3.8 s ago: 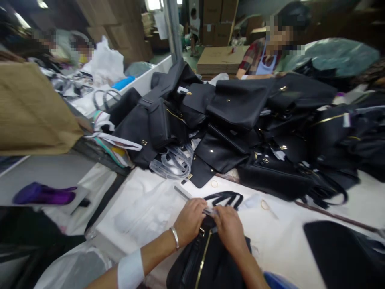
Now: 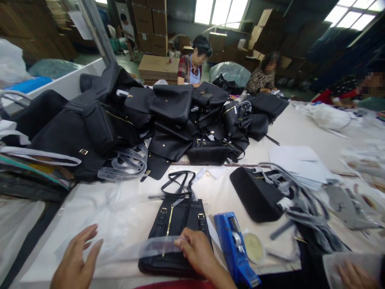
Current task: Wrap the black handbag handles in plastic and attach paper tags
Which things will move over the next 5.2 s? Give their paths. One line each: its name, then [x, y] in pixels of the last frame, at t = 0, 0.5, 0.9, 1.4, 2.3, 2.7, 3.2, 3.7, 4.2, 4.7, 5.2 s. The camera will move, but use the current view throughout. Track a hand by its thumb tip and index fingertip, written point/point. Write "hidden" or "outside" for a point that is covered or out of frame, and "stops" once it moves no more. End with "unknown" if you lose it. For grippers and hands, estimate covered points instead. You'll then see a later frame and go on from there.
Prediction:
black backpack with gold zipper: [177, 231] [177, 231] [177, 231] [179, 238] [180, 234] [181, 234] [179, 233] [179, 231] [180, 226] [179, 227] [178, 221]
clear plastic sleeve: [141, 249] [164, 245] [159, 237] [159, 226] [168, 220] [163, 220] [161, 218] [161, 218] [140, 203] [136, 190] [140, 191]
left hand: [106, 244]/[100, 229] [168, 247]/[163, 247] [161, 237]/[156, 239] [161, 223]/[157, 232] [168, 221]/[166, 226] [164, 219]/[161, 225] [164, 217]/[160, 223] [163, 218]/[161, 222] [155, 198]/[154, 202] [154, 188]/[153, 191] [158, 189]/[157, 192]
right hand: [179, 242]/[182, 249] [172, 241]/[174, 250] [170, 227]/[173, 239] [185, 218]/[185, 218] [180, 218]/[180, 218] [186, 211]/[185, 212] [179, 213]/[178, 212] [172, 210]/[172, 212] [167, 188]/[164, 186] [165, 184]/[165, 185] [164, 192]/[162, 182]

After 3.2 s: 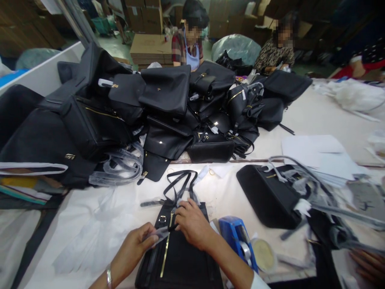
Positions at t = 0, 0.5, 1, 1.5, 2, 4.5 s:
black backpack with gold zipper: [179, 251] [179, 248] [180, 240] [180, 239] [179, 235] [189, 252]
clear plastic sleeve: [156, 235] [156, 233] [133, 214] [130, 197] [133, 200] hidden
left hand: [159, 235]/[155, 242] [160, 233]/[157, 238] [152, 206]/[151, 210] [150, 192]/[151, 195] [154, 196]/[154, 199] outside/[166, 273]
right hand: [177, 228]/[176, 226] [170, 223]/[170, 225] [164, 195]/[161, 192] [163, 188]/[164, 189] [161, 199]/[159, 187] [183, 279]/[186, 271]

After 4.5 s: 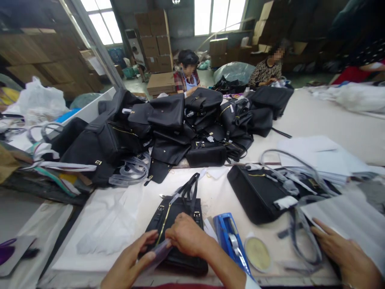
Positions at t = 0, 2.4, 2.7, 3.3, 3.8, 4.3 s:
black backpack with gold zipper: [177, 233] [179, 212] [179, 212] [177, 216] [179, 214] [181, 214]
long clear plastic sleeve: [156, 257] [157, 213] [162, 212] [156, 216] [161, 212] [164, 211]
left hand: [152, 255]/[155, 239] [156, 207]/[155, 212] [159, 206]/[160, 211] [152, 210]/[153, 215] [160, 206]/[161, 211] [161, 205]/[162, 210]
right hand: [167, 244]/[171, 241] [172, 207]/[172, 205] [173, 204]/[174, 206] [173, 211]/[176, 207] [166, 214]/[172, 210] [175, 209]/[178, 207]

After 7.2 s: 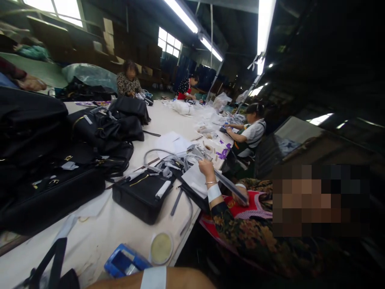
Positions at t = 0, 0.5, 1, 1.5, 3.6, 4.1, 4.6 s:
black backpack with gold zipper: [57, 281] [57, 281] outside outside hidden hidden outside

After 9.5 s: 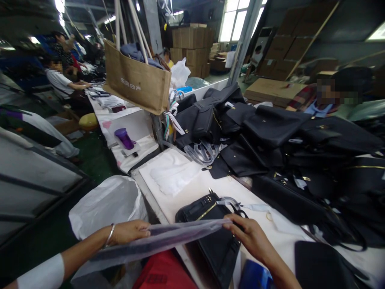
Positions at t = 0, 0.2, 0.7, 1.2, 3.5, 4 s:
black backpack with gold zipper: [214, 233] [208, 232] [213, 228] [212, 219] hidden hidden
long clear plastic sleeve: [159, 239] [169, 244] [186, 233] [200, 232] hidden hidden
left hand: [152, 237]/[152, 245] [148, 253]/[153, 251] unknown
right hand: [229, 225]/[225, 227] [224, 228]/[222, 232] [215, 226]/[214, 229] [211, 229]/[212, 213] unknown

